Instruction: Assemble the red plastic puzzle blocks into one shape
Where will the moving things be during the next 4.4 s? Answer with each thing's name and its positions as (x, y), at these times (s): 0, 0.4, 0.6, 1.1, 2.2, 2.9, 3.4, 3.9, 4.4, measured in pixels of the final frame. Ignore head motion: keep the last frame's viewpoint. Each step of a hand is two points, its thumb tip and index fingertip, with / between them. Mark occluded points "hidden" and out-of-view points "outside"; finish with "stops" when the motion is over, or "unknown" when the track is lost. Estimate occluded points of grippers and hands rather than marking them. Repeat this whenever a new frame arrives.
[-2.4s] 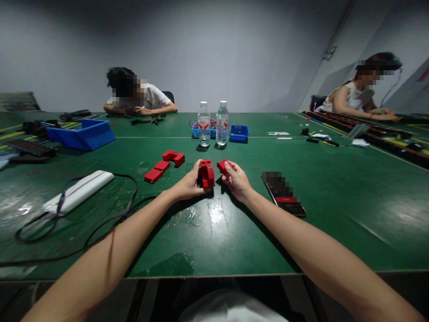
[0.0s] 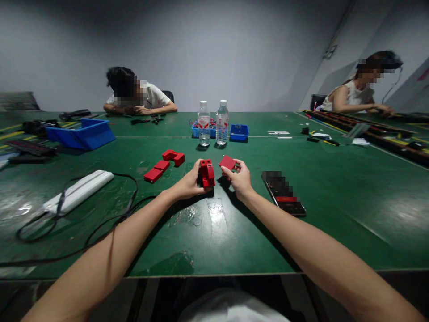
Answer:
flat red puzzle piece: (227, 163) (226, 165) (225, 164) (227, 164) (212, 173) (214, 169) (212, 171) stops
right hand: (222, 167)/(231, 161) (226, 169)/(227, 163) (226, 169)/(226, 162) (223, 166)/(229, 162) (210, 182)/(212, 162) (216, 177)/(215, 162) (215, 181)/(209, 166) (215, 179)/(208, 166) (212, 183)/(209, 164)

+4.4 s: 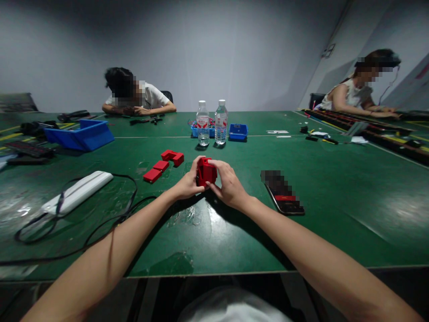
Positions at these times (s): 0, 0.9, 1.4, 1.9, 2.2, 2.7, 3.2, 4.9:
red block base with insert: (202, 172) (204, 176) (205, 176) (207, 179) (208, 178) (210, 176) (209, 177) (207, 173)
left hand: (209, 187)/(205, 156) (205, 166)/(210, 166) (204, 166)/(208, 165) (200, 161)/(217, 172) (201, 162)/(216, 165) (208, 168)/(208, 163) (212, 174)/(210, 168) (217, 180)/(206, 160)
right hand: (210, 183)/(208, 164) (208, 189)/(205, 170) (208, 188)/(205, 170) (202, 198)/(208, 161) (210, 190)/(210, 160) (206, 183)/(213, 158) (206, 185)/(209, 162) unknown

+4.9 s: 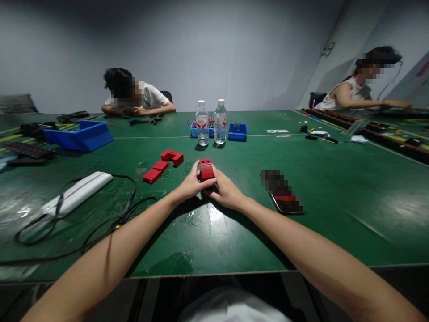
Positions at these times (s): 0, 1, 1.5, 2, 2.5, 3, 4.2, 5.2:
red block base with insert: (206, 174) (217, 166) (229, 160) (228, 158) (240, 156) (247, 155) (258, 151) (258, 151)
red U-shaped block base: (172, 158) (172, 158) (172, 158) (172, 156) (180, 161) (199, 167) (202, 170) (207, 167)
left hand: (216, 181)/(205, 160) (217, 190)/(212, 162) (201, 174)/(194, 157) (188, 170)/(179, 158) (194, 171)/(187, 163) (203, 175)/(203, 172) (206, 180)/(201, 174) (209, 178)/(212, 168)

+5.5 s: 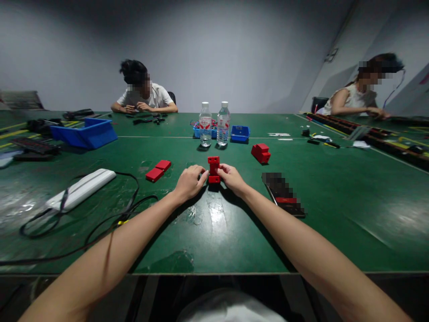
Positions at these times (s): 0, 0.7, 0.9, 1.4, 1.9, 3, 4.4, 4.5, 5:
right hand: (213, 169)/(213, 169) (212, 171)/(209, 177) (212, 172)/(210, 179) (212, 171)/(207, 177) (212, 171)/(207, 177) (211, 172)/(208, 178) (211, 175)/(208, 176) (211, 175)/(208, 176) (215, 173)/(213, 176)

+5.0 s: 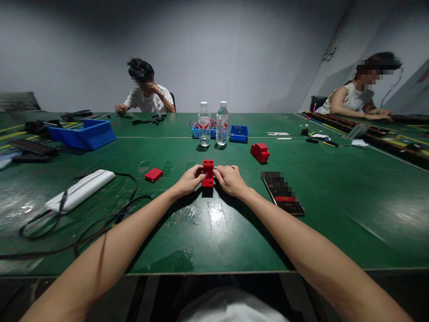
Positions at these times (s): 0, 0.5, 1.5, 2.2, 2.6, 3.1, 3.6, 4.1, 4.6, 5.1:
flat red puzzle piece: hidden (225, 172) (225, 164) (226, 166) (226, 166) (224, 165) (223, 165) (223, 162) stops
right hand: (215, 172)/(213, 176) (222, 177)/(217, 169) (218, 170)/(224, 159) (217, 170)/(223, 166) (218, 163)/(220, 165) (216, 169)/(222, 161) (216, 169)/(219, 161) (221, 165)/(223, 160) (221, 165)/(226, 159) (222, 163)/(229, 158)

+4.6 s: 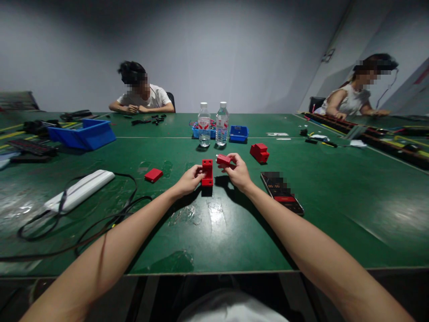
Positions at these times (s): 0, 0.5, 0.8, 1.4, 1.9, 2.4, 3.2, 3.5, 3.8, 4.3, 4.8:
flat red puzzle piece: (224, 161) (226, 161) (229, 161) (224, 165) (224, 165) (226, 163) (225, 165) (222, 165) (218, 169) (215, 170) (211, 171)
right hand: (221, 165)/(226, 159) (222, 163)/(229, 158) (230, 152)/(228, 157) (223, 161)/(226, 159) (220, 166)/(225, 158) (219, 168)/(224, 159) (219, 170)/(220, 161) (216, 169)/(217, 164) (212, 170)/(213, 169) (218, 165)/(210, 167) (215, 165)/(211, 169)

